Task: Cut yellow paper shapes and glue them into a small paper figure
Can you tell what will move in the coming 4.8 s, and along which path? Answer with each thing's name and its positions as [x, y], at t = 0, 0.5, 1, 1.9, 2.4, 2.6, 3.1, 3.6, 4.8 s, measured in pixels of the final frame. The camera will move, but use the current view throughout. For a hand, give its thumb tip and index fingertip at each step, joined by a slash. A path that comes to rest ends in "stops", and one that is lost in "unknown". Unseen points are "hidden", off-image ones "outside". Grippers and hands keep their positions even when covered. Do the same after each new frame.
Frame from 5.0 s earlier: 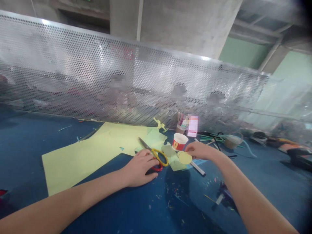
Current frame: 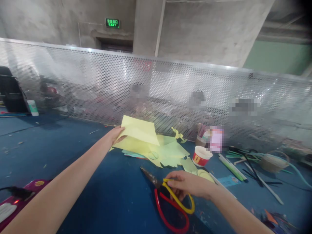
scissors with red and yellow handles: [168, 195] [167, 196] [167, 196] [167, 196] [167, 196] [167, 196] [167, 196] [170, 199] [196, 180]
yellow paper sheet with curved cutouts: [138, 135] hidden hidden [139, 135] [113, 133] [104, 132] [98, 134] stops
pale green square of paper: [170, 151] [170, 151] [176, 142] [145, 128] hidden hidden hidden hidden hidden
large rectangular yellow paper sheet: [145, 142] [145, 142] [145, 142] [145, 142] [145, 146] [146, 146] [142, 146] [144, 147] [151, 148]
right hand: [166, 183]/[164, 186] [160, 165]/[156, 154] [183, 140]/[180, 140] [154, 150]/[152, 147] [180, 157]/[176, 157] [177, 152]/[178, 150] [163, 159]/[161, 158] [168, 178]/[170, 173] [201, 185]/[205, 185]

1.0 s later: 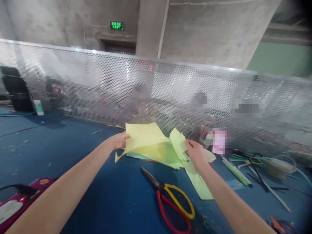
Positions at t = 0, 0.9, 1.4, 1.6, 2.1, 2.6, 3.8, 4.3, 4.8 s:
scissors with red and yellow handles: [169, 198] [169, 198] [169, 198] [169, 198] [169, 198] [172, 202] [198, 182] [190, 175] [181, 168]
yellow paper sheet with curved cutouts: hidden [142, 136] [115, 133] [107, 132] [101, 134] [104, 136] stops
pale green square of paper: [179, 144] [148, 129] hidden hidden hidden hidden hidden hidden hidden
large rectangular yellow paper sheet: [146, 145] [146, 145] [147, 147] [148, 147] [144, 147] [146, 148] [154, 150] [152, 152] [150, 156]
right hand: [186, 141]/[182, 142] [156, 152]/[154, 149] [182, 159]/[178, 159] [180, 153]/[180, 152] [165, 160]/[163, 159] [170, 180]/[172, 175] [203, 188]/[208, 188] unknown

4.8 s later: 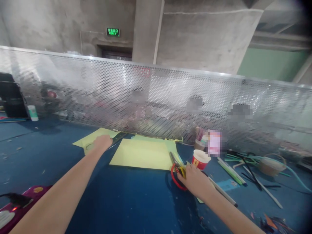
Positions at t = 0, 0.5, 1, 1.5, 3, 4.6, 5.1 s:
scissors with red and yellow handles: [177, 170] [177, 172] [182, 176] [182, 176] hidden [193, 183] [191, 182]
pale green square of paper: hidden [114, 126] [156, 146] [179, 152] [153, 150] [152, 157] [153, 156]
left hand: [113, 140]/[109, 140] [110, 129]/[111, 132] [150, 129]/[151, 129] [163, 156]/[168, 144] [151, 143]/[154, 142] [151, 148]/[154, 151] [151, 148]/[154, 151]
right hand: [179, 173]/[183, 173] [179, 175]/[185, 172] [186, 147]/[177, 152] [194, 153]/[197, 153] unknown

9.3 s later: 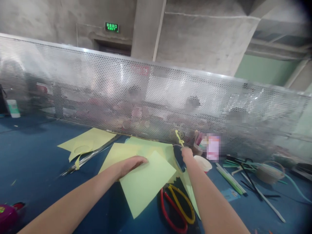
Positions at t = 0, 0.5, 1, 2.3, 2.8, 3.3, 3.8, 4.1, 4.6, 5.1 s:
pale green square of paper: [146, 182] [145, 181] [147, 178] [161, 151] [151, 164] [149, 178] [149, 176] stops
left hand: [146, 162]/[149, 170] [146, 163]/[149, 171] [146, 161]/[148, 170] [146, 138]/[155, 147] [143, 171]/[142, 156] [139, 214]/[143, 210] [140, 216]/[144, 214] [141, 221]/[144, 217] [142, 220]/[143, 212] [140, 217]/[143, 212]

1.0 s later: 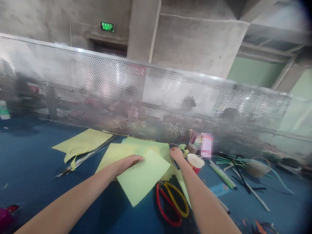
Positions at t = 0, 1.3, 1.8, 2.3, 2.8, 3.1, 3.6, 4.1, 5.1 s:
pale green square of paper: [143, 175] [156, 149] [147, 162] [145, 176] [145, 173] stops
left hand: [142, 160]/[145, 168] [141, 138]/[151, 146] [139, 169]/[139, 155] [135, 209]/[139, 206] [137, 211]/[140, 210] [137, 216]/[140, 213] [138, 215]/[140, 208] [136, 213]/[139, 208] [136, 213]/[140, 211]

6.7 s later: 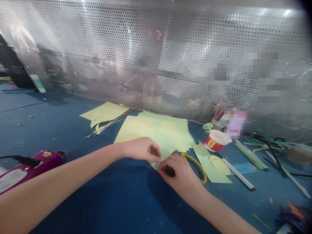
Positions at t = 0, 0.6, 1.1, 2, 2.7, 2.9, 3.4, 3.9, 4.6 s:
pale green square of paper: [162, 140] [168, 130] [162, 121] [163, 124] [163, 125] [163, 125] [163, 127] [161, 126] [163, 125]
left hand: [159, 159]/[159, 157] [158, 129]/[159, 132] [157, 128]/[158, 123] [158, 130]/[160, 125] [158, 131]/[160, 125] [158, 132]/[160, 126] [163, 140]/[161, 128] stops
right hand: [162, 169]/[161, 172] [178, 154]/[177, 154] [187, 138]/[180, 143] [179, 145]/[176, 150] [180, 143]/[178, 147] [181, 142]/[180, 149] [181, 143]/[183, 152] [183, 143]/[178, 146] [180, 145]/[177, 147]

